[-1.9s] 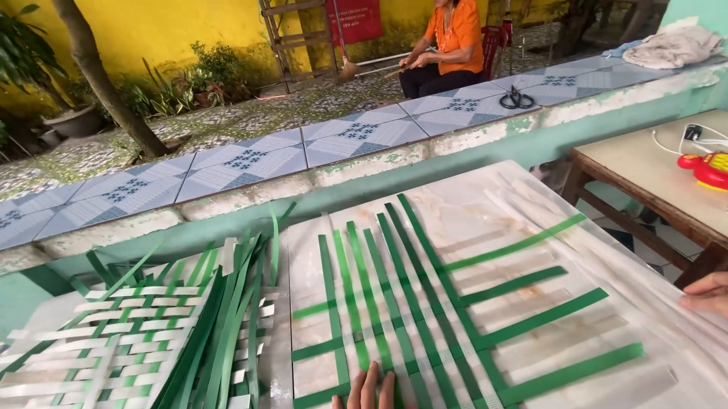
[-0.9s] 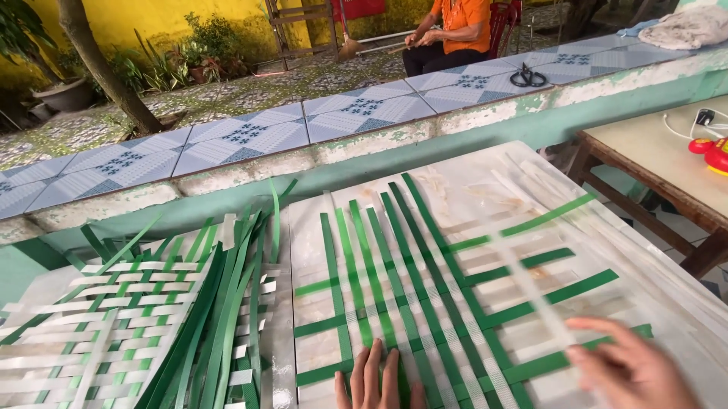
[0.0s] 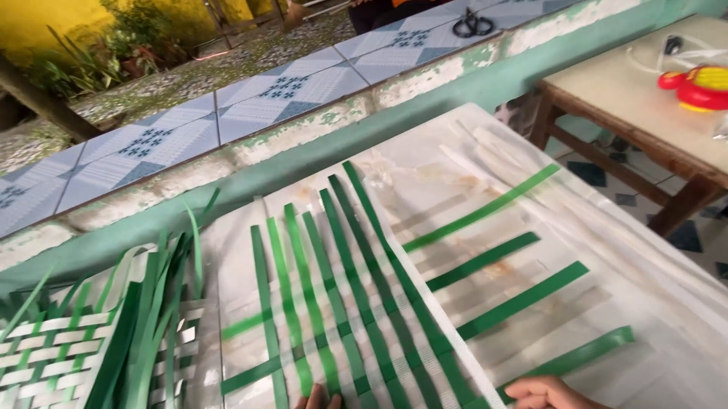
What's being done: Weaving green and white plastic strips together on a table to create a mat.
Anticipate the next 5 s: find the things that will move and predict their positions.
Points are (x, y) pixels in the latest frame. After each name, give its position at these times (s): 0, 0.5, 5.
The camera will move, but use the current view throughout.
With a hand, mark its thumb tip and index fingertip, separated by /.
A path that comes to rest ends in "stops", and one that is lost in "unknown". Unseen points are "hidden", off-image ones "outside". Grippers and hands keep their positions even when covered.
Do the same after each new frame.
translucent white plastic strip: (432, 287) (436, 315) hidden

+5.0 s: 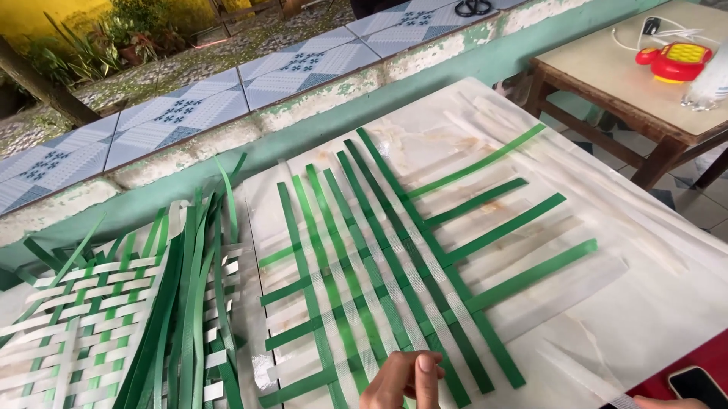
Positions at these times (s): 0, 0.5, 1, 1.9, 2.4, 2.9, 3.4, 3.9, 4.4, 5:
translucent white plastic strip: hidden (585, 376) (581, 356) (554, 320) (565, 336) (555, 333) (555, 330) (545, 322) (522, 298) (510, 292)
left hand: (425, 350)/(446, 365) (490, 341)/(506, 306) (488, 334)/(502, 293) (486, 282)/(478, 266) (481, 282)/(481, 273) (475, 284)/(472, 252) (469, 289)/(472, 242) (475, 292)/(468, 235) (381, 400)/(396, 350) (394, 375)/(395, 365)

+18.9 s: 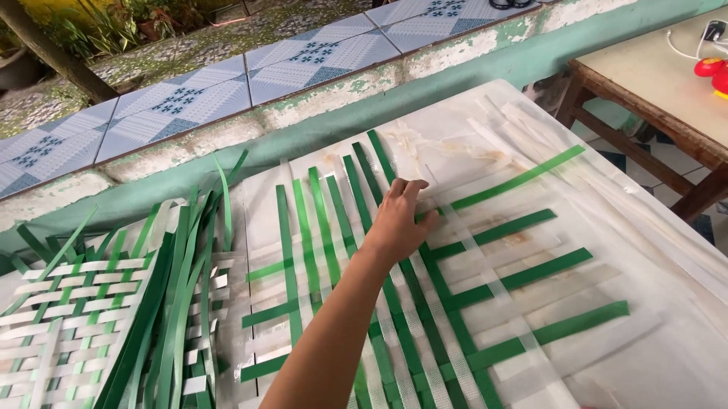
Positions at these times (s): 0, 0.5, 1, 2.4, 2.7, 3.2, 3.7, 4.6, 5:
translucent white plastic strip: hidden hidden hidden (448, 285) (436, 272) (447, 297) (448, 300) (452, 292) (450, 283)
left hand: (433, 213)/(426, 185) outside/(451, 339) outside/(447, 342) outside/(447, 345) (446, 358)/(444, 349) outside/(450, 345) outside/(449, 347) outside/(466, 353) outside/(470, 355)

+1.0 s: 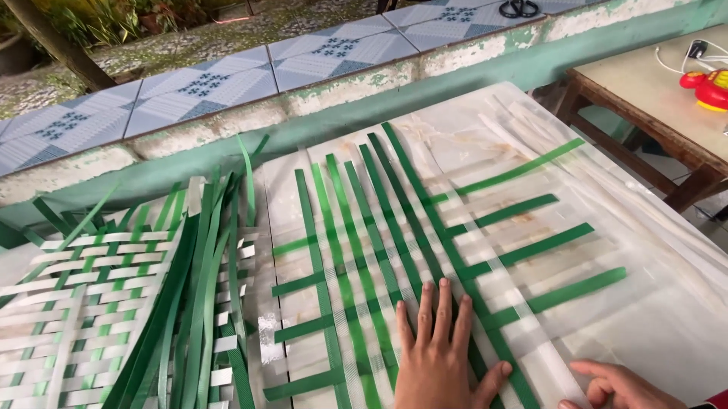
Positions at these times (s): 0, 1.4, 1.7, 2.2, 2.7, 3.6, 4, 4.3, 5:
translucent white plastic strip: hidden (469, 249) (460, 236) (469, 257) (471, 260) (471, 256) (469, 249) stops
left hand: (515, 361)/(468, 296) (511, 366)/(469, 298) (469, 308)/(467, 300) (513, 367)/(472, 298) (514, 365)/(472, 298) (515, 366)/(488, 302) (521, 369)/(491, 305) (519, 368)/(488, 302) (512, 365)/(485, 301)

